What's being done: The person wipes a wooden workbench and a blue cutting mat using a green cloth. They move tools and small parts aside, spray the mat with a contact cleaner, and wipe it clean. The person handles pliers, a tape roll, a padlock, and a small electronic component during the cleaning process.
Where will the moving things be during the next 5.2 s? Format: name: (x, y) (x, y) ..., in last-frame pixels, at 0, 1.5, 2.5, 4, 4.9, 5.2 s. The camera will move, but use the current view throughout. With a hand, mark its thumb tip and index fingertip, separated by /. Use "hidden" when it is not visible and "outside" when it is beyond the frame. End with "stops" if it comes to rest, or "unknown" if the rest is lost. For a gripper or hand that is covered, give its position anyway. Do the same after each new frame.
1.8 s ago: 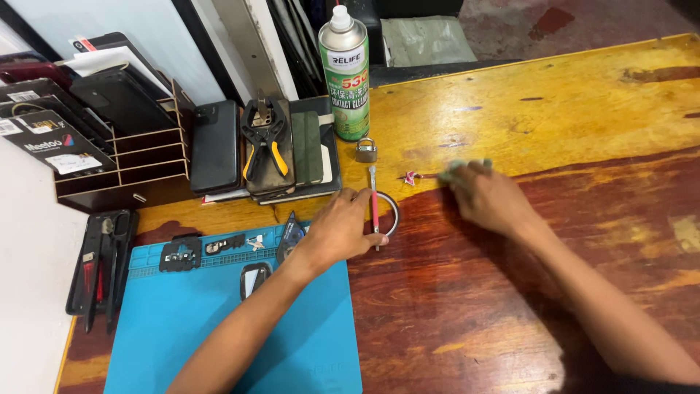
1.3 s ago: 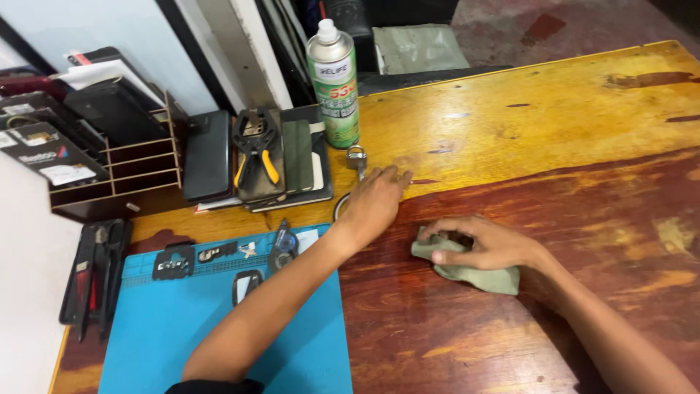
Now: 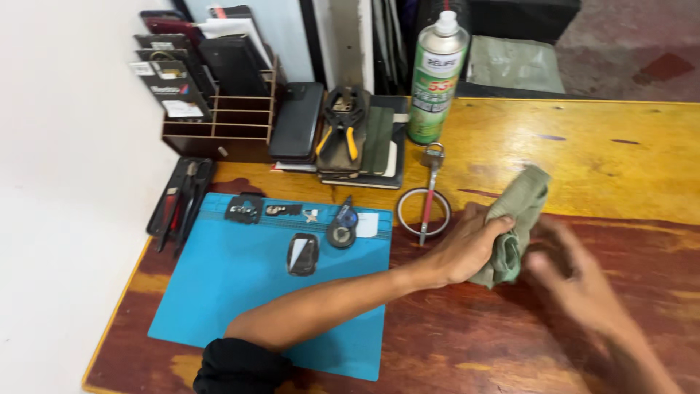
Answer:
green cloth: (514, 224) (538, 290) (523, 281) (537, 295) (513, 301) (503, 273)
left hand: (512, 220)/(515, 230) (401, 244)/(427, 219) (398, 245)/(394, 245) (497, 269)/(495, 226) (491, 316)/(506, 253) (504, 307)/(522, 280)
right hand: (538, 252)/(541, 224) (652, 225)/(620, 227) (510, 284)/(516, 284) (593, 314)/(634, 319) (584, 276)/(597, 279) (680, 253)/(694, 243)

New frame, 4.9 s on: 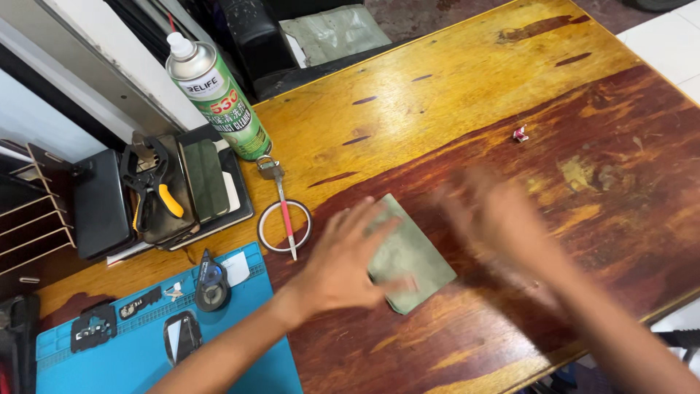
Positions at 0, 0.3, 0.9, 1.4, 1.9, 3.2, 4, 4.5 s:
green cloth: (410, 254) (397, 232) (338, 84) (516, 319) (354, 45) (440, 92) (377, 288) (323, 87)
red and white crumpled wrapper: (521, 135) (546, 134) (590, 133) (630, 126) (617, 126) (629, 126) hidden hidden
left hand: (400, 278)/(387, 215) (410, 260)/(413, 229) (371, 85)/(367, 53) (494, 341)/(550, 333) (382, 74)/(375, 41) (467, 106)/(475, 83) (359, 289)/(380, 280) (361, 96)/(347, 73)
right hand: (451, 201)/(462, 196) (509, 141)/(514, 128) (582, 136)/(579, 131) (619, 126)/(616, 120) (602, 118)/(602, 114) (606, 115)/(607, 111) (537, 135)/(538, 123) (539, 143)/(540, 129)

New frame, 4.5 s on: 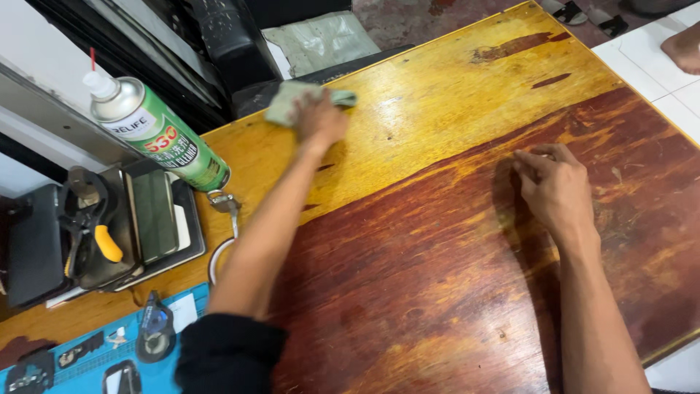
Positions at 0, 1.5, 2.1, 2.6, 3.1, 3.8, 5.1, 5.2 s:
green cloth: (301, 103) (538, 227) (389, 388) (389, 277) (388, 182) (331, 172) (321, 268) (309, 190)
red and white crumpled wrapper: hidden hidden (518, 156) (482, 168) (477, 169) hidden hidden hidden
left hand: (339, 112)/(326, 88) (497, 268)/(548, 264) outside (260, 76)/(262, 77) (407, 208)/(414, 178) (335, 171)/(326, 164) (316, 239)/(322, 247) (290, 165)/(297, 170)
right hand: (519, 166)/(520, 152) (626, 159)/(626, 144) (524, 161)/(518, 138) (482, 174)/(480, 158) (476, 173)/(475, 161) (497, 159)/(520, 139) (389, 241)/(391, 196) (401, 201)/(413, 156)

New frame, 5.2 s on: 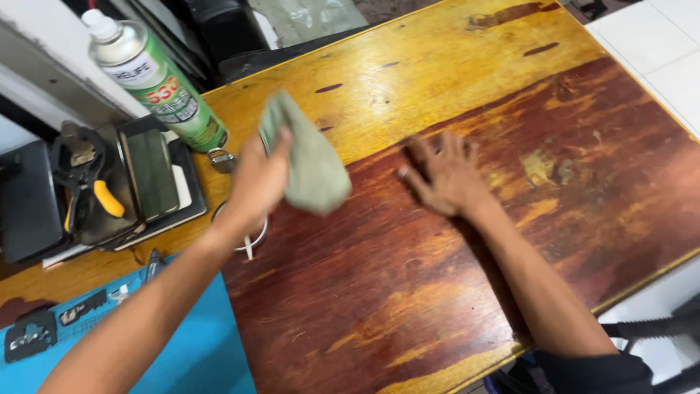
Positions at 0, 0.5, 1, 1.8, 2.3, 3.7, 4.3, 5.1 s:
green cloth: (306, 155) (482, 126) (454, 325) (299, 307) (330, 265) (332, 244) (392, 226) (328, 211)
blue silicone mat: (142, 350) (142, 350) (142, 350) (142, 350) (142, 350) (161, 384) (245, 358) (270, 363)
black phone board cover: (30, 335) (30, 335) (30, 335) (30, 335) (30, 335) (30, 335) (30, 335) (181, 307)
narrow black phone speaker module: (83, 308) (83, 308) (83, 308) (83, 308) (83, 308) (83, 308) (83, 308) (223, 291)
left hand: (288, 129)/(293, 135) (501, 173)/(518, 143) (406, 382)/(445, 379) (284, 302)/(303, 278) (342, 335)/(321, 271) (61, 302)/(50, 282) (156, 366)/(139, 352) (213, 318)/(195, 266)
right hand: (395, 169)/(407, 124) (595, 103)/(602, 103) (561, 101)/(551, 122) (394, 227)/(372, 167) (343, 229)/(319, 237) (270, 255)/(276, 211) (342, 225)/(345, 206) (270, 274)/(262, 258)

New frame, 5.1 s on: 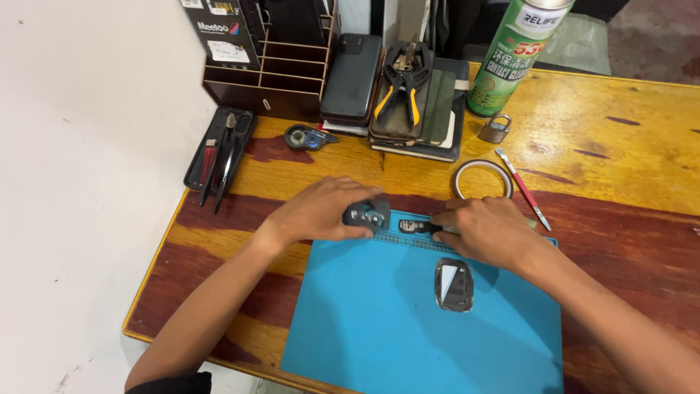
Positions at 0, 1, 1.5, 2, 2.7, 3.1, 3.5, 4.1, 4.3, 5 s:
green cloth: (529, 224) (532, 238) (480, 236) (464, 242) (472, 211) (527, 244) (479, 244) (481, 241) (476, 239) (479, 224)
black phone board cover: (366, 214) (340, 172) stops
narrow black phone speaker module: (418, 227) (428, 178) (428, 178) (428, 178) (427, 182) stops
small white card: (505, 246) (505, 246) (505, 246) (505, 246) (505, 246) (505, 246) hidden hidden hidden (460, 222)
left hand: (368, 239)/(378, 190) (403, 188)/(399, 178) (446, 237)/(447, 235) (444, 231)/(441, 228) (427, 198)/(421, 188) (418, 199)/(420, 189) (450, 248)/(450, 235) (442, 241)/(438, 235) (433, 239)/(428, 236) (438, 240)/(430, 236)
right hand: (436, 239)/(432, 221) (471, 219)/(469, 213) (471, 244)/(460, 231) (457, 252)/(460, 235) (440, 188)/(441, 175) (475, 216)/(470, 209) (467, 251)/(461, 239) (470, 252)/(461, 233) (465, 248)/(457, 235) (444, 193)/(437, 181)

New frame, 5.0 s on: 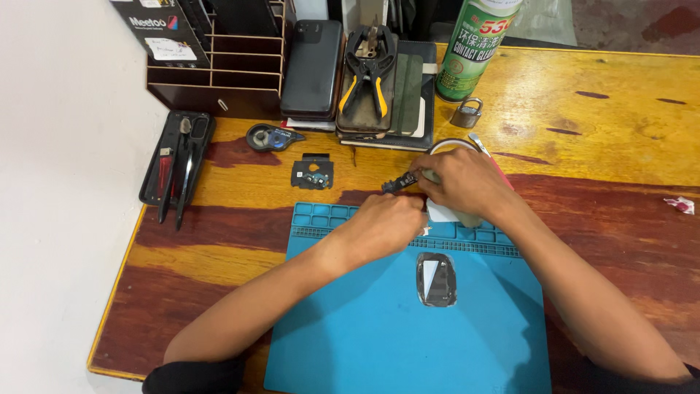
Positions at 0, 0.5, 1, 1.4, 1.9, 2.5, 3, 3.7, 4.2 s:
green cloth: (459, 210) (525, 227) (484, 222) (455, 219) (510, 236) (540, 231) (560, 218) (535, 222) (592, 283)
blue silicone mat: (408, 304) (408, 304) (408, 304) (408, 304) (408, 304) (408, 304) (408, 304) (413, 304) (439, 315)
small silver flex parts: (424, 230) hidden hidden hidden hidden (378, 179) stops
small white card: (441, 211) (449, 208) (443, 203) (443, 206) (443, 209) (443, 196) stops
black rounded plate with white triangle: (436, 279) (436, 279) (436, 279) (436, 279) (436, 279) (436, 279) (410, 258) (328, 161) (328, 161)
left hand: (421, 230)/(412, 227) (399, 214)/(397, 206) (382, 181)/(380, 177) (410, 197)/(412, 183) (396, 174)/(402, 166) (411, 264)/(409, 225) (408, 260)/(400, 232) (323, 252)/(282, 212) (331, 246)/(332, 221)
right hand: (422, 182)/(414, 170) (473, 201)/(472, 190) (434, 236)/(421, 228) (431, 212)/(427, 198) (456, 228)/(446, 201) (480, 200)/(489, 185) (558, 225)/(560, 188) (522, 225)/(535, 201) (552, 255)/(567, 237)

